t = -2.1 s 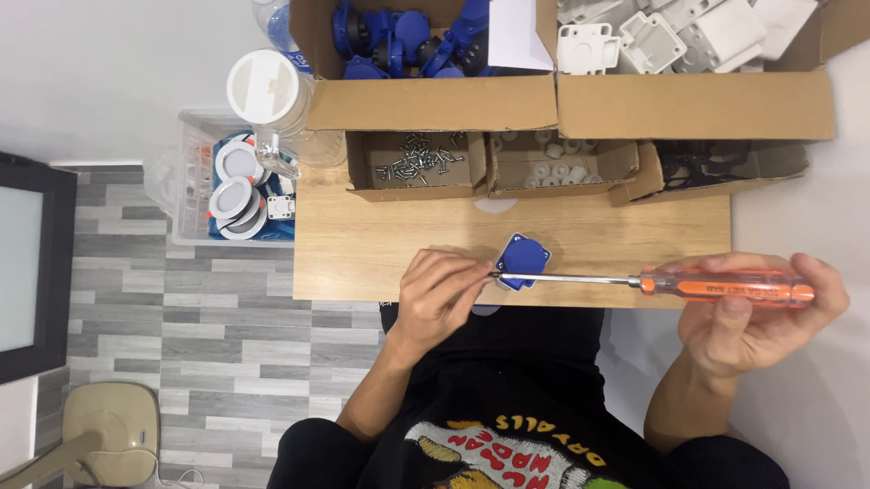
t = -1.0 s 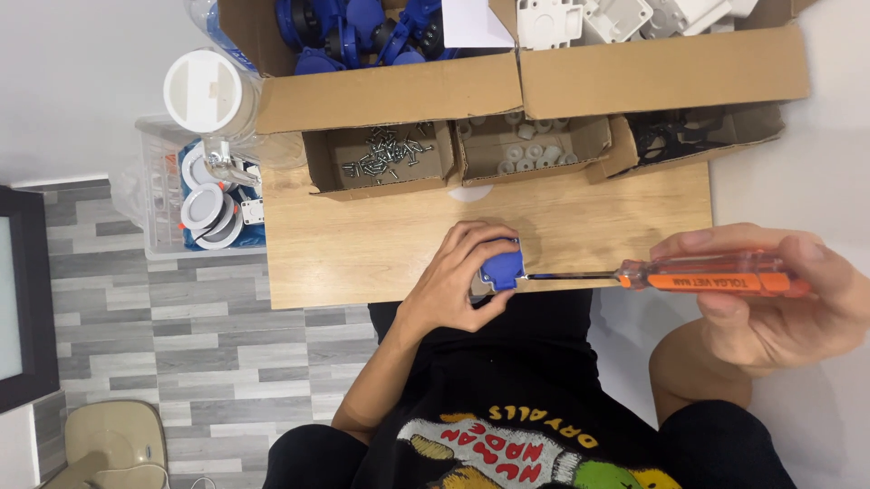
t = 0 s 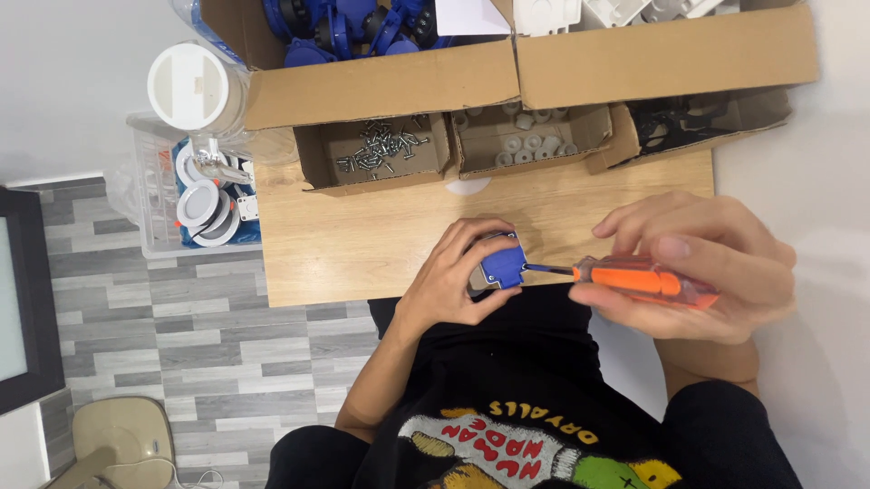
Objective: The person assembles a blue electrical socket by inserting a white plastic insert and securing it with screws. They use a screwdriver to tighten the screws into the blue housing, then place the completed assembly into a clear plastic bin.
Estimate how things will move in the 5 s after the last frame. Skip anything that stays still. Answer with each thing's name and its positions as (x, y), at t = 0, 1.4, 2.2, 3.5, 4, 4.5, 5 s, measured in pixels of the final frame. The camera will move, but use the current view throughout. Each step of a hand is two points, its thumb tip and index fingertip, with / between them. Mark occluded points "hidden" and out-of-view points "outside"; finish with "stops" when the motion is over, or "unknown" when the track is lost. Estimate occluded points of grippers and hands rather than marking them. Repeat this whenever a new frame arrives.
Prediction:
orange-handled screwdriver: (614, 276) (604, 288) (601, 282) (599, 287) (589, 297) (583, 279) (587, 290)
right hand: (576, 281)/(661, 249) (554, 274)/(630, 269) (568, 271)/(620, 259) (544, 320)/(610, 268) (625, 304)/(609, 301) (540, 292)/(597, 273) (612, 293)/(614, 288)

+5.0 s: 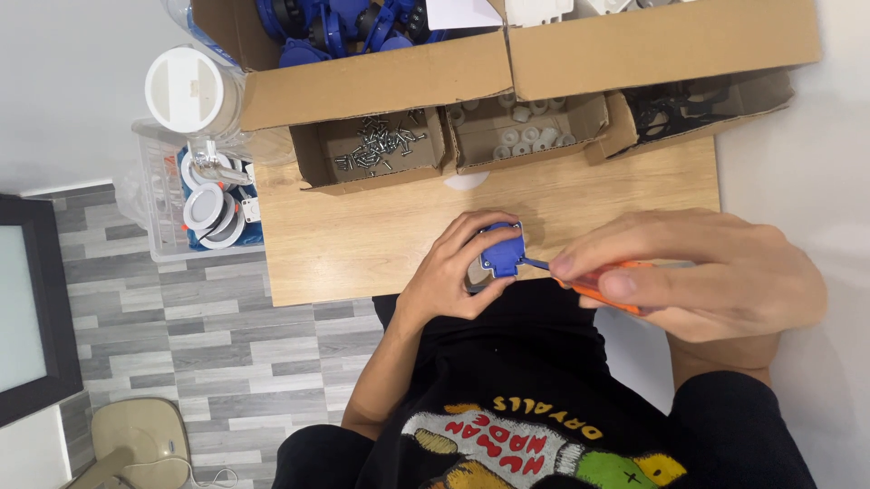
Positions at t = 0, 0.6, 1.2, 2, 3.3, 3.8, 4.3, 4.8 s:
blue and white socket assembly: (502, 253) (502, 253) (500, 251) (501, 255) (505, 265) (501, 255) (483, 242) (491, 249)
orange-handled screwdriver: (582, 283) (586, 274) (583, 279) (593, 309) (673, 208) (589, 202) (575, 199) (570, 189)
left hand: (517, 275)/(519, 233) (516, 274)/(520, 232) (517, 274)/(518, 231) (518, 281)/(519, 233) (535, 306)/(497, 228) (522, 281)/(488, 226) (508, 268)/(465, 222) (517, 274)/(478, 226)
right hand: (609, 286)/(606, 280) (523, 303)/(597, 267) (569, 293)/(593, 268) (632, 287)/(578, 294) (708, 213)/(779, 196) (608, 217)/(635, 197) (604, 215)/(626, 198) (601, 201)/(623, 187)

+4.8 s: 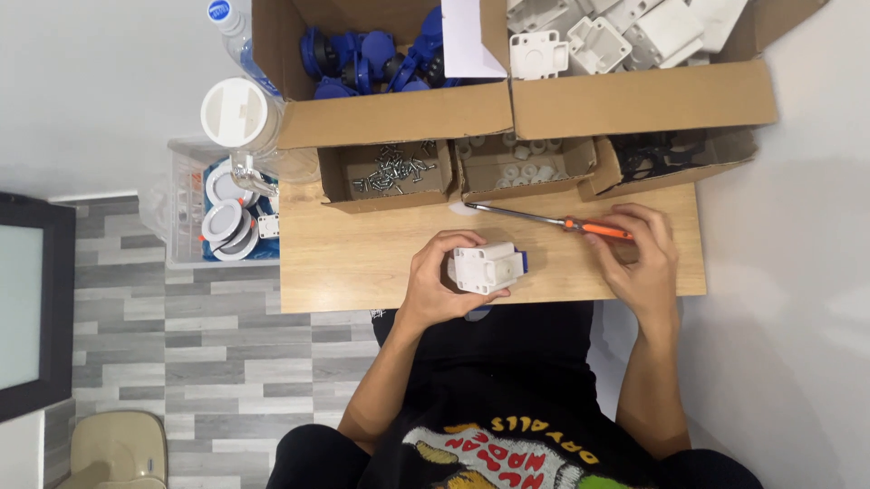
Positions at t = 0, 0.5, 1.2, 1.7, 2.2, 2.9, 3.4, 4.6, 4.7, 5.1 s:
blue and white socket assembly: (487, 268) (491, 259) (503, 253) (499, 258) (502, 258) (498, 262) (496, 258) (492, 270) (488, 267) (463, 265)
left hand: (508, 292)/(476, 246) (494, 283)/(477, 250) (495, 279)/(491, 238) (494, 284)/(483, 228) (499, 291)/(480, 221) (499, 304)/(481, 227) (492, 288)/(484, 245) (495, 289)/(489, 249) (493, 287)/(490, 262) (481, 275)/(458, 242)
right hand: (586, 234)/(605, 222) (514, 274)/(514, 225) (523, 270)/(515, 217) (504, 285)/(506, 235) (498, 282)/(510, 225) (503, 288)/(511, 235) (511, 271)/(512, 222) (495, 290)/(501, 243) (493, 293)/(499, 233) (507, 300)/(500, 242)

